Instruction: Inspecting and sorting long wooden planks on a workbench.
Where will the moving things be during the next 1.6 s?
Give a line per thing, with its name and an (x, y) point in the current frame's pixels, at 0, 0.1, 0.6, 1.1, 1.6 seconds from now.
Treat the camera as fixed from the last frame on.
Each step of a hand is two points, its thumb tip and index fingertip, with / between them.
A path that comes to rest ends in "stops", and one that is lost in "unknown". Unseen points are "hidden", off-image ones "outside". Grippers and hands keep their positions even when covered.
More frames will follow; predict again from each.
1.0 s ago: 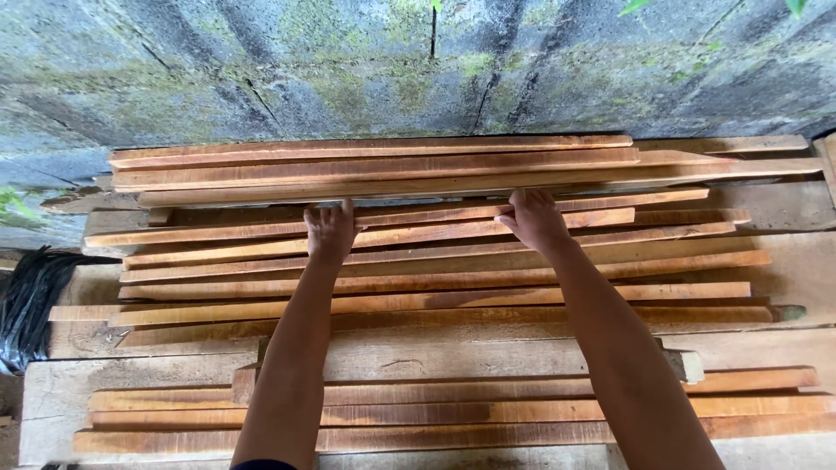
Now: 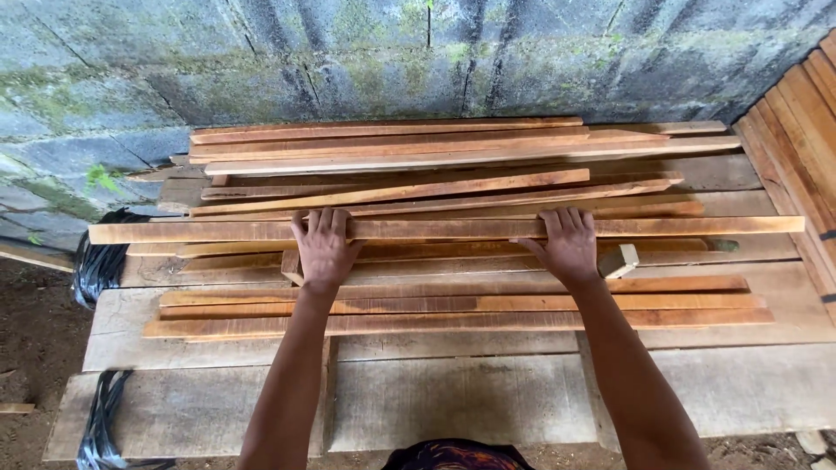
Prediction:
long narrow wooden plank: (447, 228) (447, 240) (457, 310) (454, 349) (456, 353)
left hand: (363, 241)/(345, 219) (371, 254)/(346, 231) (373, 322)/(358, 303) (387, 361)/(371, 339) (387, 366)/(374, 343)
right hand: (514, 241)/(542, 216) (517, 253)/(545, 227) (531, 308)/(549, 295) (521, 357)/(526, 337) (515, 361)/(518, 345)

